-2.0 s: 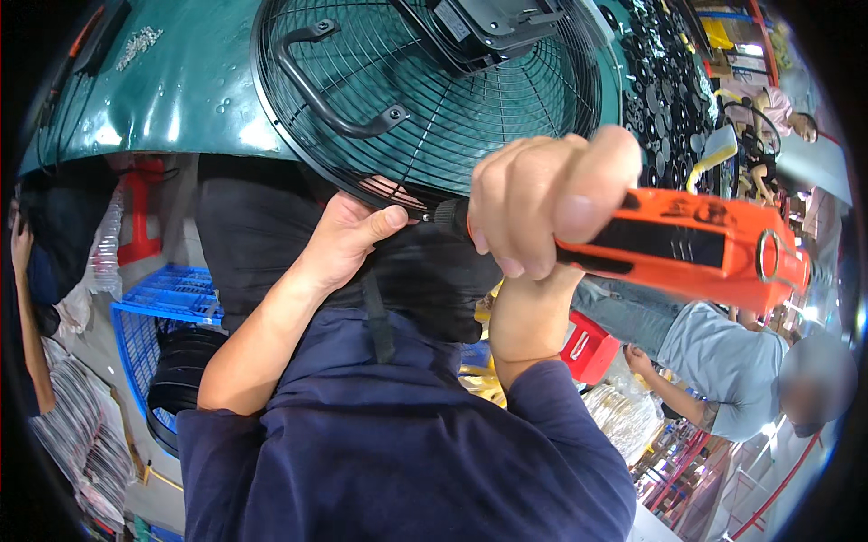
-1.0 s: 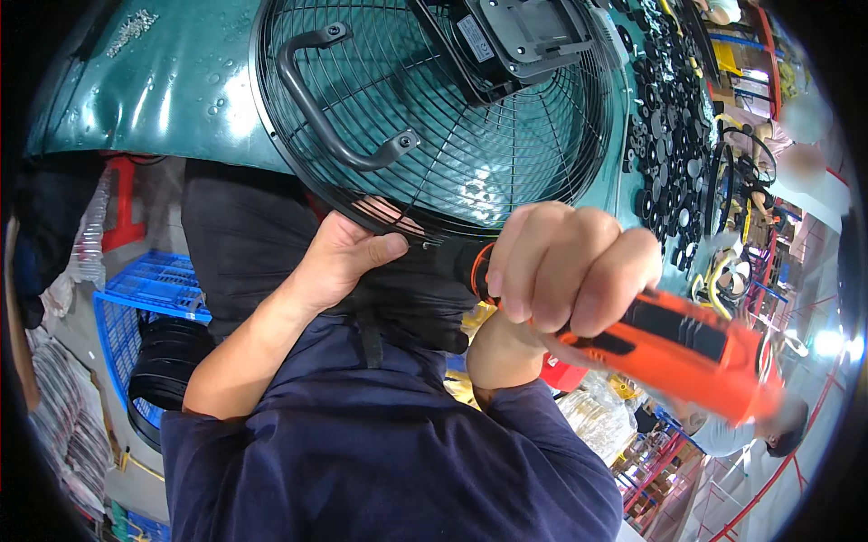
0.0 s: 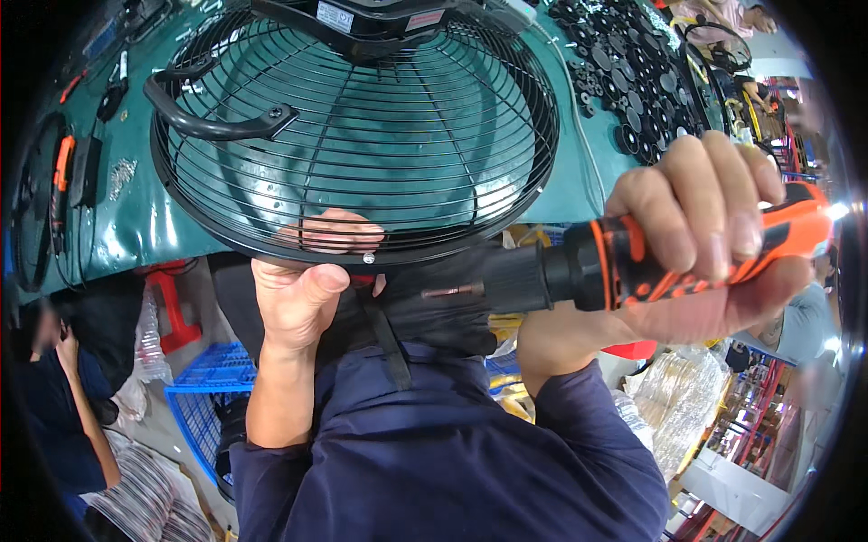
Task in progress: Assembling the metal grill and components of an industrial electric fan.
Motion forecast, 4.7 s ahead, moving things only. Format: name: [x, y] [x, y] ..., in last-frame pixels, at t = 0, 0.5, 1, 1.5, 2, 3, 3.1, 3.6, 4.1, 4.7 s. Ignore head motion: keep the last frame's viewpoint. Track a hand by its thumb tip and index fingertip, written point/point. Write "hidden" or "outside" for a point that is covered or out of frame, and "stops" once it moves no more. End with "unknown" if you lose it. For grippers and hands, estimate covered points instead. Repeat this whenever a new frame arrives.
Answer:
black wire fan grill with handle and motor mount: [359, 115] [331, 115] [328, 118] [325, 124] [326, 127] [330, 116] [326, 114] [271, 128] [329, 123] [330, 116]
orange and black electric screwdriver: [658, 255] [620, 180] [597, 166] [575, 164] [557, 153] [619, 143] [625, 132] [301, 122] [434, 67] [665, 153]
left hand: [341, 284]/[347, 226] [336, 272]/[341, 225] [349, 276]/[356, 231] [349, 282]/[356, 236] [363, 291]/[367, 244] [360, 286]/[365, 235] [361, 285]/[366, 237] [387, 286]/[387, 249] [374, 293]/[375, 258] [369, 293]/[372, 246]

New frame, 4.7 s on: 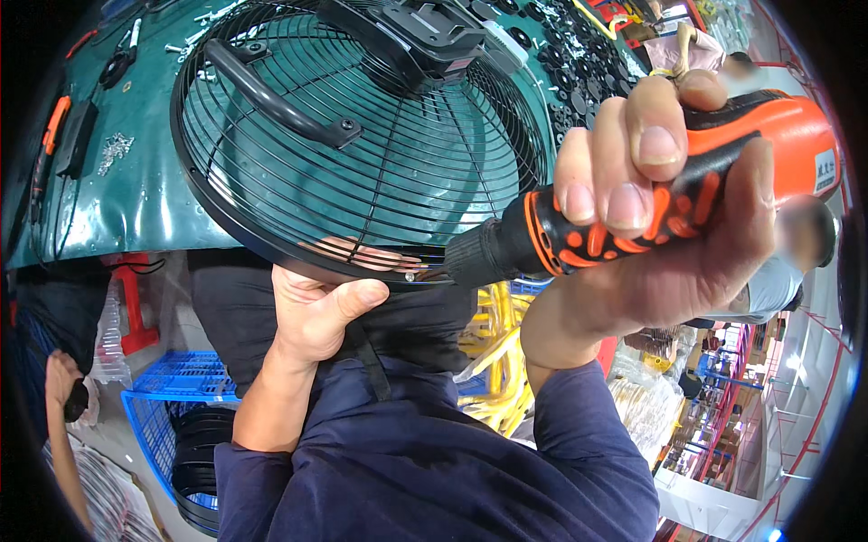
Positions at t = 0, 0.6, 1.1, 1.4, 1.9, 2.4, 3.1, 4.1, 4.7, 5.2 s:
black wire fan grill with handle and motor mount: [366, 129] [358, 129] [358, 128] [358, 127] [360, 125] [352, 127] [349, 125] [369, 172] [393, 168] [430, 136]
orange and black electric screwdriver: [651, 196] [627, 181] [624, 193] [606, 146] [597, 128] [630, 167] [603, 140] [555, 269] [505, 299] [550, 284]
left hand: [383, 296]/[387, 254] [368, 287]/[375, 249] [375, 294]/[377, 250] [374, 291]/[378, 246] [370, 288]/[374, 245] [360, 289]/[368, 240] [356, 292]/[361, 239] [358, 324]/[357, 319] [356, 249]/[318, 205] [392, 94]/[352, 73]
right hand: [762, 193]/[706, 75] [755, 159]/[682, 59] [765, 141]/[677, 36] [720, 102]/[634, 40] [682, 65]/[627, 63] [757, 140]/[678, 18] [727, 111]/outside [579, 263]/[541, 248] [490, 314]/[475, 294] [524, 314]/[513, 274]

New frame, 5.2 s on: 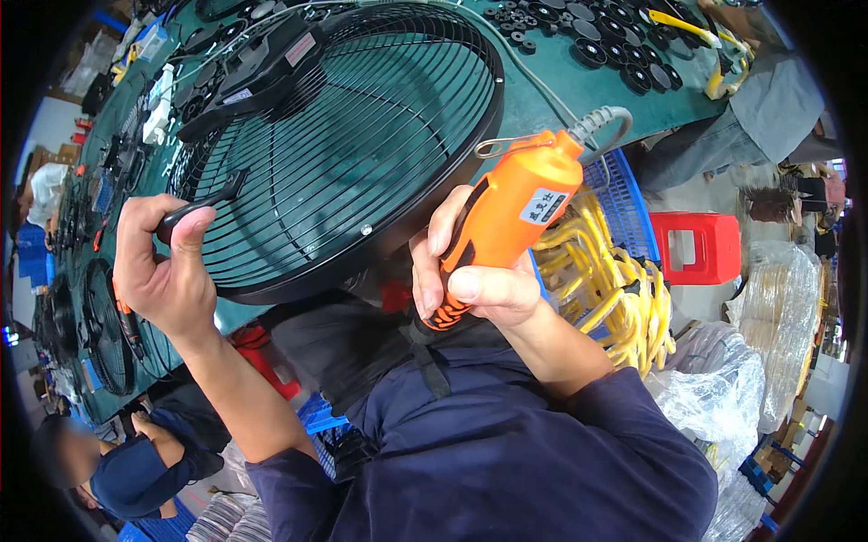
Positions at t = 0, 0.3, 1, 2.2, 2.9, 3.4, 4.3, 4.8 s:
black wire fan grill with handle and motor mount: [332, 149] [329, 173] [343, 190] [296, 208] [298, 209] [300, 211] [287, 207] [281, 201]
orange and black electric screwdriver: [495, 230] [459, 274] [468, 259] [252, 274] [276, 259] [274, 263] [188, 280] [149, 243]
left hand: [206, 202]/[182, 213] [249, 265]/[217, 262] [385, 331]/[376, 292] [344, 331]/[328, 295] [350, 331]/[326, 293] [360, 333]/[334, 292] [347, 344]/[323, 288] [339, 326]/[321, 289]
right hand: [459, 287]/[440, 242] [436, 328]/[420, 287] [534, 248]/[448, 210] [105, 248]/[108, 183] [97, 224]/[134, 164] [106, 209]/[152, 156] [125, 234]/[109, 215] [90, 210]/[129, 186]

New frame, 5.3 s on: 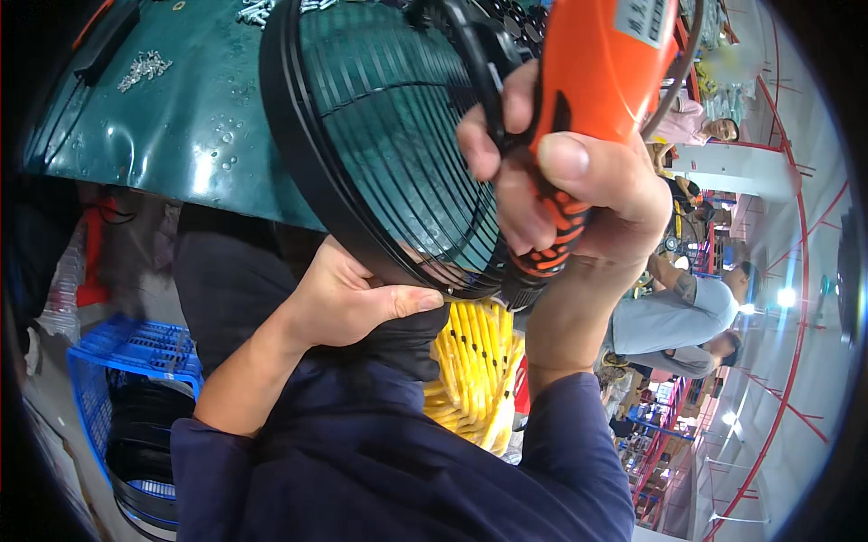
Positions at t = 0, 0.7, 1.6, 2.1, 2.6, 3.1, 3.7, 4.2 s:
black wire fan grill with handle and motor mount: [414, 142] [390, 128] [432, 102] [502, 100] [541, 97] [542, 92] [406, 164] [401, 172]
orange and black electric screwdriver: [576, 149] [441, 186] [641, 262] [581, 284] [615, 259] [616, 258] [505, 307] [552, 291]
left hand: [436, 300]/[450, 263] [404, 315]/[410, 283] [390, 268]/[409, 240] [476, 210]/[475, 155] [563, 119]/[561, 109] [565, 103]/[569, 107] [353, 275]/[356, 271] [356, 276]/[359, 270]
right hand: [559, 149]/[510, 117] [395, 247]/[397, 213] [643, 302]/[613, 260] [579, 309]/[556, 272] [615, 278]/[599, 235] [623, 271]/[600, 227] [497, 313]/[482, 292] [566, 284]/[545, 256]

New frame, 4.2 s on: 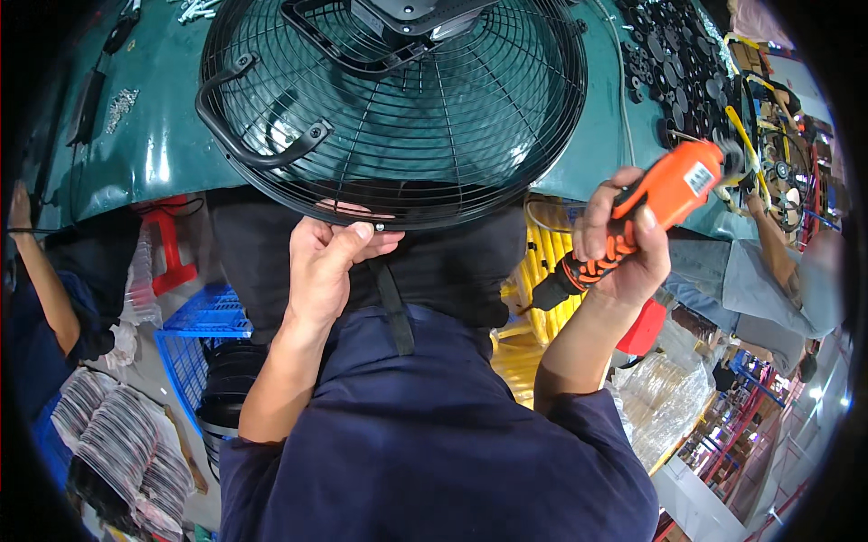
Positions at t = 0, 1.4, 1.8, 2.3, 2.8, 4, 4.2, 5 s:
black wire fan grill with handle and motor mount: [396, 88] [375, 102] [375, 102] [379, 96] [380, 93] [393, 83] [393, 84] [423, 89]
orange and black electric screwdriver: [631, 224] [577, 264] [579, 251] [588, 158] [624, 236] [615, 113] [622, 120] [622, 120]
left hand: [365, 221]/[377, 211] [385, 231]/[382, 207] [384, 229]/[382, 207] [387, 229]/[386, 208] [366, 261]/[365, 251] [355, 223]/[378, 192] [374, 225]/[391, 198] [486, 250]/[492, 232]
right hand: [650, 213]/[618, 169] [489, 293]/[521, 141] [453, 243]/[479, 129] [513, 153]/[472, 40] [586, 262]/[565, 208] [616, 107]/[625, 93] [588, 164]/[588, 156] [521, 259]/[532, 258]

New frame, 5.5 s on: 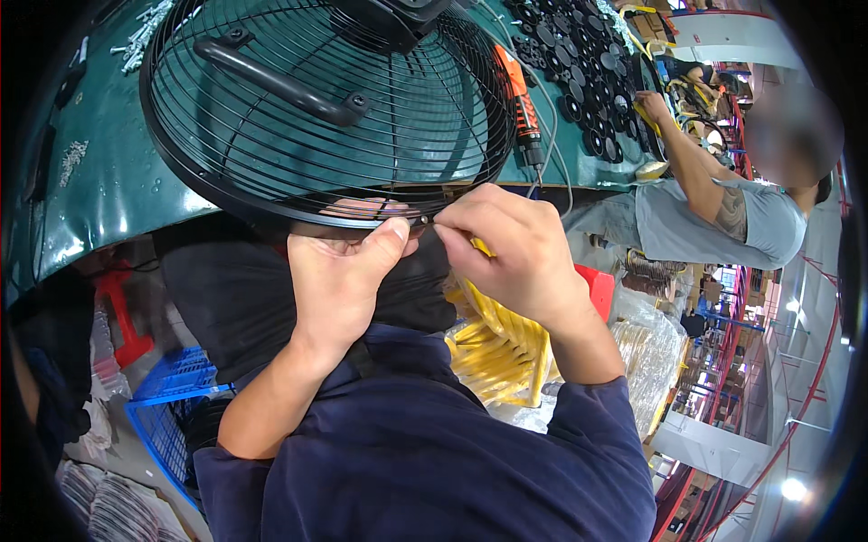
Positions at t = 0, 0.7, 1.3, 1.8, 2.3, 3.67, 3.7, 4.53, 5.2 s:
black wire fan grill with handle and motor mount: [330, 98] [328, 89] [321, 92] [331, 91] [321, 96] [321, 96] [321, 96] [321, 96] [315, 126]
grey-handled cutting pliers: hidden hidden hidden hidden hidden [459, 256] [462, 258] [388, 281] [370, 253]
left hand: [398, 219]/[403, 200] [389, 216]/[396, 202] [346, 244]/[349, 235] [313, 244]/[333, 233] [254, 196]/[280, 188] [391, 352]/[405, 359] [397, 349]/[405, 360] [384, 328]/[389, 292] [319, 243]/[329, 219]
right hand: [449, 227]/[450, 220] [441, 231]/[449, 224] [356, 25]/[367, 32] unknown

